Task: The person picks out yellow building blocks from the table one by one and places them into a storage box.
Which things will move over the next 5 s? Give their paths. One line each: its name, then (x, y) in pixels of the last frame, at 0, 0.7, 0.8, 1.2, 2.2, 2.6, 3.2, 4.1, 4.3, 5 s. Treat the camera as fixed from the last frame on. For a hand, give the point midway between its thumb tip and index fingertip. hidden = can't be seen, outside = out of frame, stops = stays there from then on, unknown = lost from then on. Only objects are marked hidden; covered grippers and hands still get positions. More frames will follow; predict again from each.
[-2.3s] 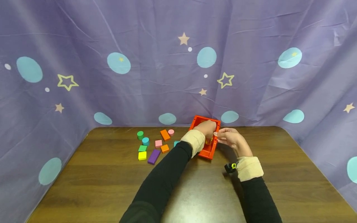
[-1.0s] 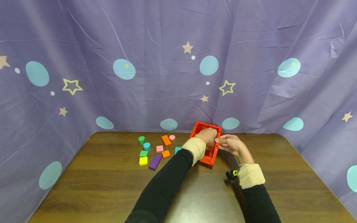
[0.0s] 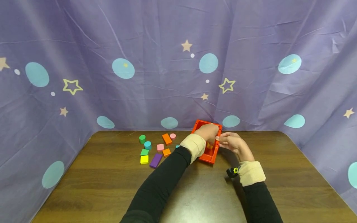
left hand: (208, 143) (209, 136) (207, 133) (194, 132) (156, 139) (146, 151) (142, 159) (141, 161) stops

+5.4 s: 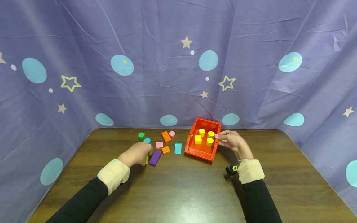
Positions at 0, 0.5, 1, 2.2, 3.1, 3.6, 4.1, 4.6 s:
yellow square block: (147, 160) (147, 159) (146, 160) (144, 159) (142, 156) (141, 152) (141, 148) (147, 141)
left hand: (139, 158) (139, 159) (138, 159) (137, 160) (137, 157) (137, 153) (137, 150) (144, 143)

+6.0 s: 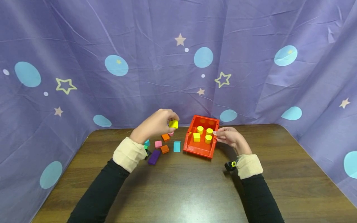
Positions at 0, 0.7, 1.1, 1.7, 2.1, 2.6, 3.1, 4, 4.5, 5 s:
yellow square block: (174, 125) (183, 124) (188, 128) (197, 131) (201, 135) hidden hidden hidden hidden hidden
left hand: (172, 126) (182, 125) (187, 129) (194, 133) (197, 137) (197, 136) (197, 138) (198, 139) stops

